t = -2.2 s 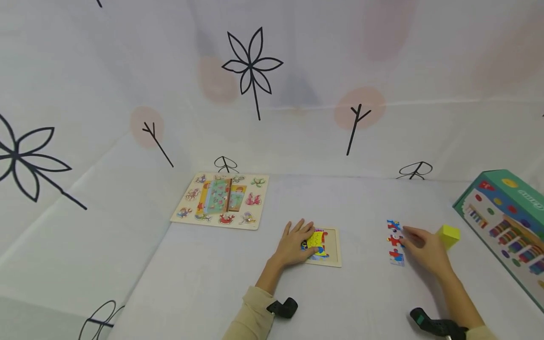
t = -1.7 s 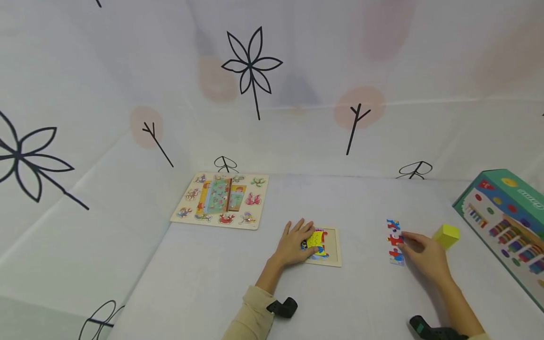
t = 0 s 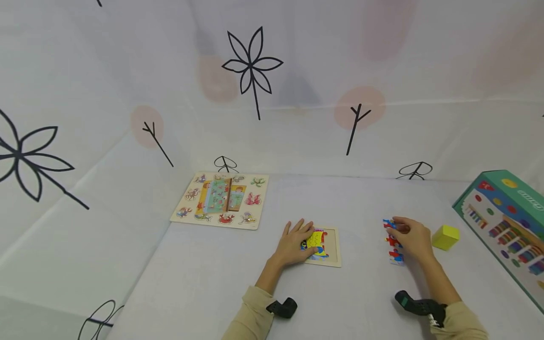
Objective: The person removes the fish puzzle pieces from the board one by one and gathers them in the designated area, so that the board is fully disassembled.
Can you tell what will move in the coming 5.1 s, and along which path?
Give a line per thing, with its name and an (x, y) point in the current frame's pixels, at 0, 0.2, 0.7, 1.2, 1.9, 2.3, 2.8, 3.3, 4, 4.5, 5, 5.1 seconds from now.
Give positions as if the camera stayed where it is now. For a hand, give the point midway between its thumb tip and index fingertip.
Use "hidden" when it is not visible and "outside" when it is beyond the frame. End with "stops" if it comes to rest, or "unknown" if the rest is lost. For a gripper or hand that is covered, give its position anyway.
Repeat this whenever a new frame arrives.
blue, yellow and red edge puzzle piece: (320, 231) (320, 231) (320, 231) (320, 231) (320, 231) (319, 232) (319, 231) (318, 231) (317, 231) (321, 229) (363, 220) (368, 219)
right hand: (400, 226) (400, 226) (398, 225) (400, 221) (346, 225) (332, 233) (331, 236) (331, 233) (327, 232) (334, 231) (375, 221) (379, 219)

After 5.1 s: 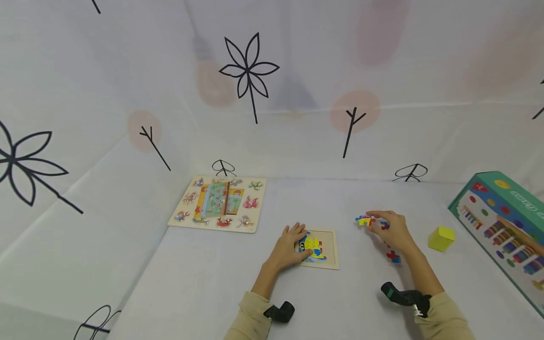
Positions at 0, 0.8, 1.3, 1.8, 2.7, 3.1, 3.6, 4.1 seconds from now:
right hand: (376, 221) (380, 224) (380, 225) (381, 226) (334, 235) (324, 244) stops

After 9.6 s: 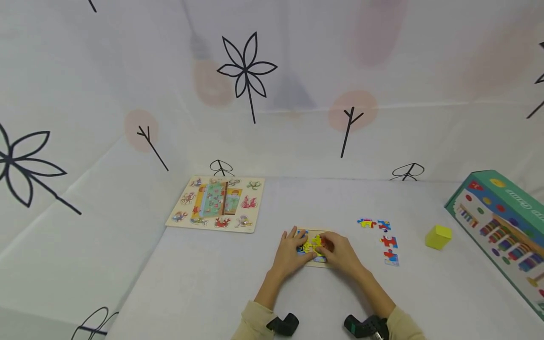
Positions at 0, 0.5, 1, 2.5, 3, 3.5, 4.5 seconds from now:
yellow center puzzle piece: (317, 242) (317, 240) (316, 241) (321, 242) (361, 241) (368, 239) (368, 239)
right hand: (326, 244) (325, 243) (326, 244) (331, 245) (372, 244) (380, 243) (378, 242)

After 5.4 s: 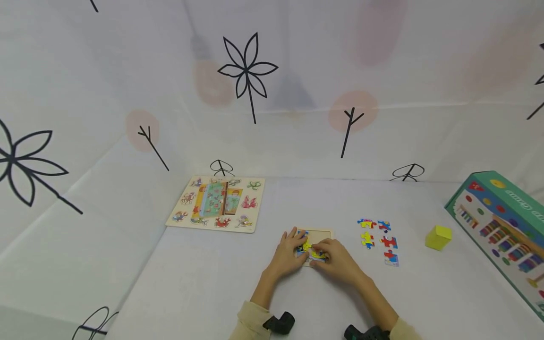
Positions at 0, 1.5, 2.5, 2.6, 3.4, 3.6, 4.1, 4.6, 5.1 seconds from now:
yellow and pale blue edge puzzle piece: (318, 255) (336, 254) (367, 257) (368, 257) stops
right hand: (320, 256) (342, 257) (376, 261) (378, 262) (383, 262) (383, 262) (384, 262) (385, 262) (372, 244)

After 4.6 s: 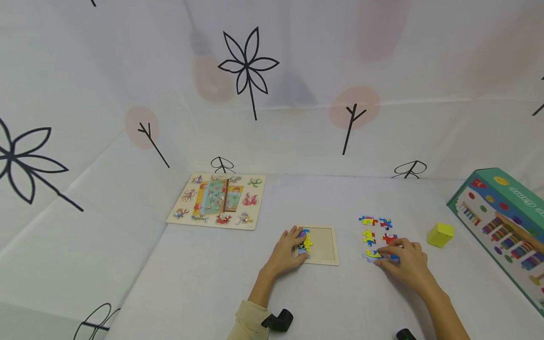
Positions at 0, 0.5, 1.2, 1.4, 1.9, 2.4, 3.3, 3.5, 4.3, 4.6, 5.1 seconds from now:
right hand: (386, 260) (373, 242) (322, 232) (314, 233) (314, 235) (318, 238) (313, 228) stops

